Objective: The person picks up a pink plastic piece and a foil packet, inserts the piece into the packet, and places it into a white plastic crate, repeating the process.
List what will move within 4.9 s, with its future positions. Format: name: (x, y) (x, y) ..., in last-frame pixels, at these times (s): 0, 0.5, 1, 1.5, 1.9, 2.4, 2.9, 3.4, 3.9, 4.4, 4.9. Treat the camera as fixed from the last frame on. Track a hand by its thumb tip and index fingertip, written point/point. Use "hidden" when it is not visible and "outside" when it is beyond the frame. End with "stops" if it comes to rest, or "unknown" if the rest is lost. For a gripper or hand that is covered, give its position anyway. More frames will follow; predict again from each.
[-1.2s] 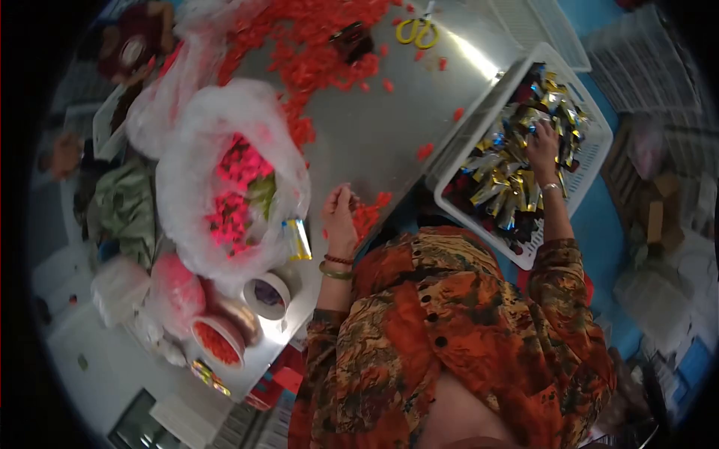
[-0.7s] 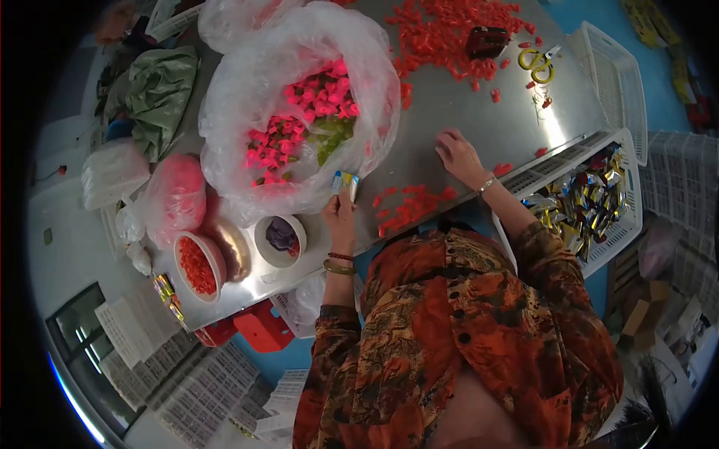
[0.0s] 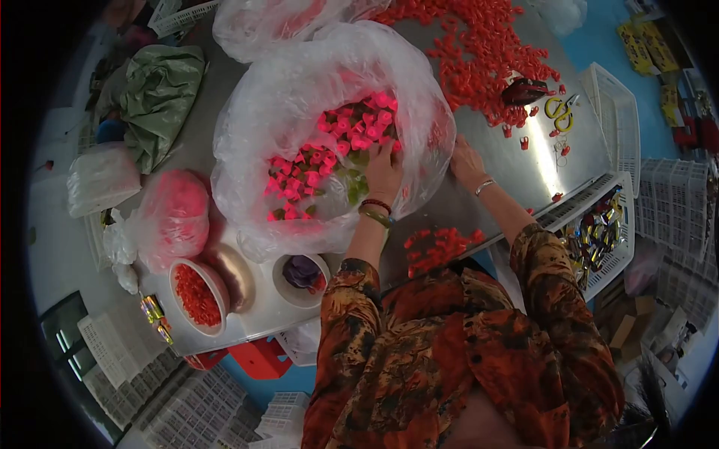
yellow, blue and silver foil packet: (385, 239) (378, 242) (378, 242) (378, 242) (378, 242) (378, 242) (374, 230) (376, 225) (387, 245) (397, 238) (405, 234)
pink plastic flower with green stem: hidden (376, 181) (411, 238) (428, 250) (428, 255) (424, 252) (430, 245) (423, 235) (406, 227) (417, 225) (415, 229)
small red plastic clip: hidden hidden (442, 224) (443, 249) (437, 251) hidden hidden hidden hidden hidden hidden
left hand: (395, 152)/(391, 141) (382, 183)/(379, 180) (415, 244)/(407, 227) (424, 251)/(426, 239) (420, 247)/(429, 243) (416, 247)/(427, 247) (381, 231)/(376, 228) (377, 224)/(374, 223) (384, 239)/(383, 235) (392, 241)/(390, 237) (399, 241)/(401, 235)
right hand: (451, 154)/(445, 144) (448, 181)/(444, 172) (450, 227)/(442, 220) (455, 244)/(446, 242) (450, 248)/(443, 245) (433, 250)/(429, 248) (439, 241)/(435, 239) (431, 233)/(427, 231) (417, 222)/(409, 224) (425, 225)/(421, 222) (427, 234)/(418, 227)

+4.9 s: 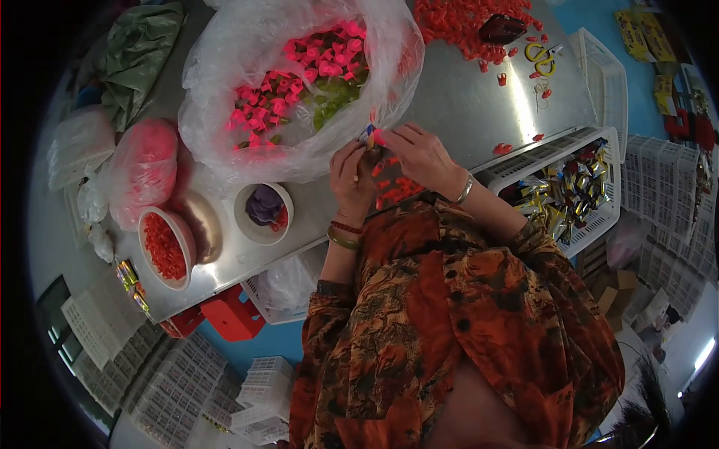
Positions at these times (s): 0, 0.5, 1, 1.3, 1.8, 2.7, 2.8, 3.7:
yellow, blue and silver foil packet: (367, 144) (353, 159) (359, 165) (361, 167) (381, 174) (421, 115) (421, 131) (536, 180)
left hand: (362, 155)/(363, 147) (362, 160)/(364, 152) (377, 167)/(378, 158) (375, 168)/(376, 160) (375, 168)/(377, 163) (363, 155)/(363, 143) (389, 150)/(394, 137) (518, 180)/(519, 177)
right hand: (391, 144)/(380, 133) (390, 152)/(379, 136) (400, 166)/(384, 141) (399, 167)/(382, 143) (398, 168)/(375, 157) (445, 110)/(427, 100) (442, 125)/(426, 117) (537, 186)/(541, 178)

